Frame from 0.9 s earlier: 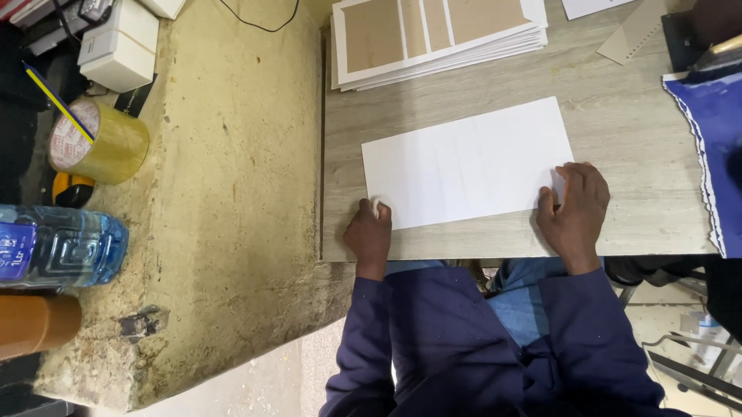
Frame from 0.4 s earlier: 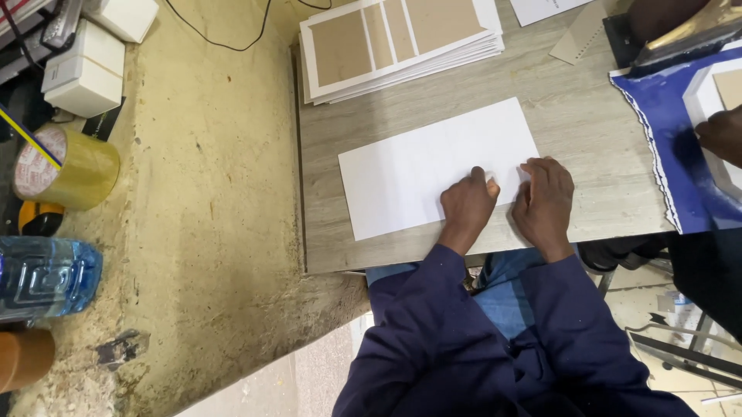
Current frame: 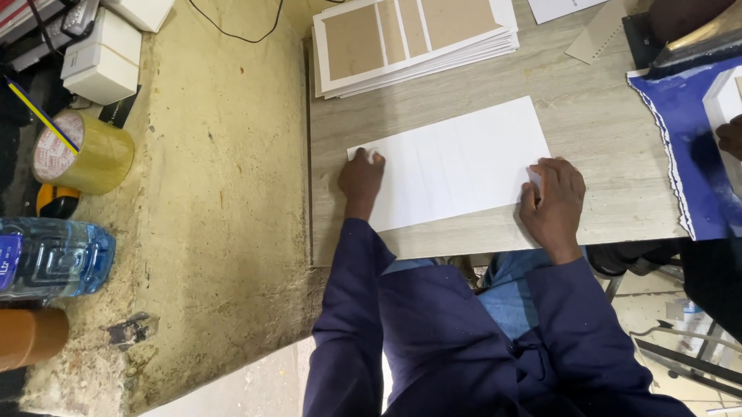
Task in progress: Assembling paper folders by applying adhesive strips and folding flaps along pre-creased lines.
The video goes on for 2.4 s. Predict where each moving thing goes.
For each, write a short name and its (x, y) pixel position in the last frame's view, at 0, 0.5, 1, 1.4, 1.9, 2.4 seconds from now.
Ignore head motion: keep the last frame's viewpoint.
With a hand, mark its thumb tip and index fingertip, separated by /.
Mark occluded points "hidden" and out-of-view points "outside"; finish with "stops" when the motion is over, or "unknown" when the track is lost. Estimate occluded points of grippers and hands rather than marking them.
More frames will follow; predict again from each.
small white rubbing pad: (371, 155) (456, 129) (449, 127) (374, 136) (527, 135) (382, 200)
left hand: (377, 154)/(369, 160) (458, 131)/(448, 133) (451, 129)/(441, 132) (375, 137)/(372, 145) (525, 137)/(517, 143) (388, 199)/(381, 205)

